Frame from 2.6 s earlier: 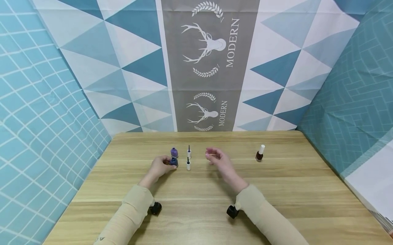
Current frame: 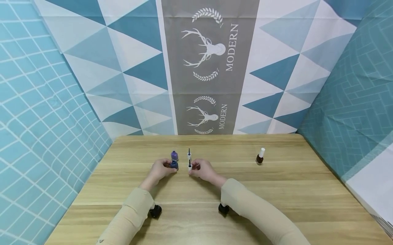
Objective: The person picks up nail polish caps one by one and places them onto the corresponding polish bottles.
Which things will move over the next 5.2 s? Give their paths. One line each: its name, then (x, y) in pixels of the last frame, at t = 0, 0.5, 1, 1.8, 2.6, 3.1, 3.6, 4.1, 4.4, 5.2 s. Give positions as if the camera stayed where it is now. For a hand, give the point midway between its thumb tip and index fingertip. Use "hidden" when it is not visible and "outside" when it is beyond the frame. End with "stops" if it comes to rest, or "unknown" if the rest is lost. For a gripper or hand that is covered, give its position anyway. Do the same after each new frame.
dark blue nail polish bottle: (174, 165) (175, 165) (176, 165) (179, 162) (185, 159) (193, 159) (205, 163) (212, 165) (214, 165) (216, 167)
white nail polish cap with brush: (190, 169) (194, 169) (203, 164) (219, 156) (231, 147) (235, 143) (236, 142) (237, 146) (238, 148) (238, 152)
left hand: (170, 168) (171, 168) (172, 168) (175, 164) (182, 162) (191, 163) (203, 165) (211, 166) (213, 167) (215, 170)
right hand: (186, 172) (191, 172) (199, 167) (215, 157) (227, 150) (232, 146) (233, 145) (234, 148) (234, 150) (234, 155)

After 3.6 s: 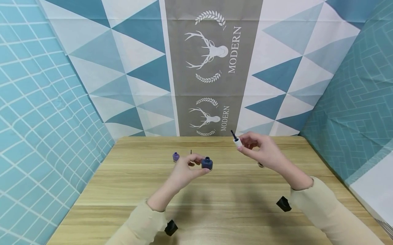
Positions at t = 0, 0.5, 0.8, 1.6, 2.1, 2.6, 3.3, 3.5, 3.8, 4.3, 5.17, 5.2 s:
dark blue nail polish bottle: (207, 164) (214, 166) (216, 167) (218, 169) (218, 169) (218, 169) (219, 170) (219, 170) (221, 171) (223, 172) stops
white nail polish cap with brush: (238, 144) (239, 148) (240, 150) (241, 153) (241, 155) (241, 156) (238, 158) (236, 159) (235, 159) (231, 160) (227, 160) (227, 160)
left hand: (205, 167) (213, 168) (215, 168) (217, 172) (217, 172) (216, 172) (217, 173) (218, 173) (219, 173) (222, 174) stops
right hand: (235, 146) (236, 149) (236, 152) (236, 157) (237, 159) (237, 159) (234, 162) (233, 163) (230, 163) (226, 163) (221, 163) (221, 163)

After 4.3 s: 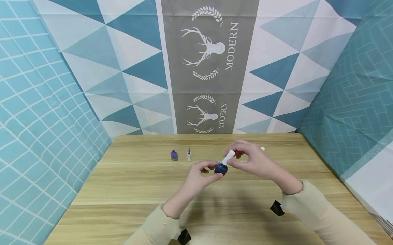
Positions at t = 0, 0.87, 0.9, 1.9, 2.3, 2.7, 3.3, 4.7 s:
right hand: (224, 161) (219, 161) (219, 161) (222, 160) (221, 160) (220, 152) stops

